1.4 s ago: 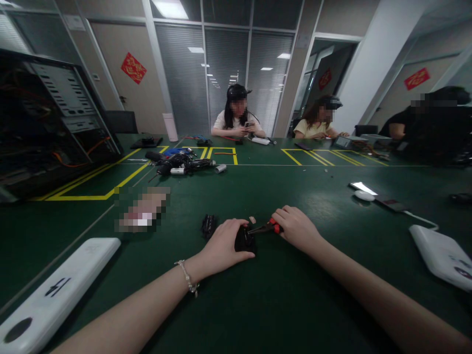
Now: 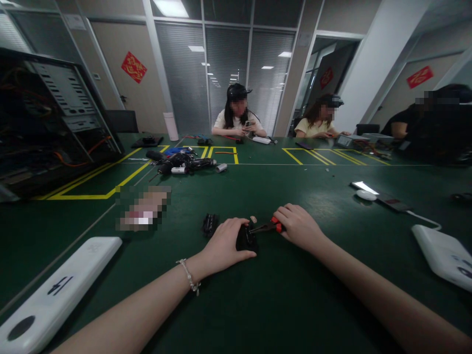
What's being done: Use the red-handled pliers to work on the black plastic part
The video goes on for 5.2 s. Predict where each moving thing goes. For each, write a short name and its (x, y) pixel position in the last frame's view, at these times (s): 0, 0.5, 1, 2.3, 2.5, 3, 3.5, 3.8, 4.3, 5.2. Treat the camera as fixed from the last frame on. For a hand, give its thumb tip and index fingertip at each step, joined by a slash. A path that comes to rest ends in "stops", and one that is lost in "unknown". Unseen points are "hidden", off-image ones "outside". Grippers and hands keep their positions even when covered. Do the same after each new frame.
red-handled pliers: (270, 225) (271, 225) (270, 225) (270, 225) (271, 223) (270, 226) (276, 211) (277, 211) (270, 224) (269, 226)
right hand: (282, 226)/(276, 220) (281, 226)/(277, 220) (282, 227)/(275, 221) (283, 227)/(277, 221) (281, 225)/(277, 220) (279, 227)/(275, 220) (285, 217)/(280, 209) (287, 216)/(278, 204) (281, 227)/(274, 220) (282, 228)/(274, 222)

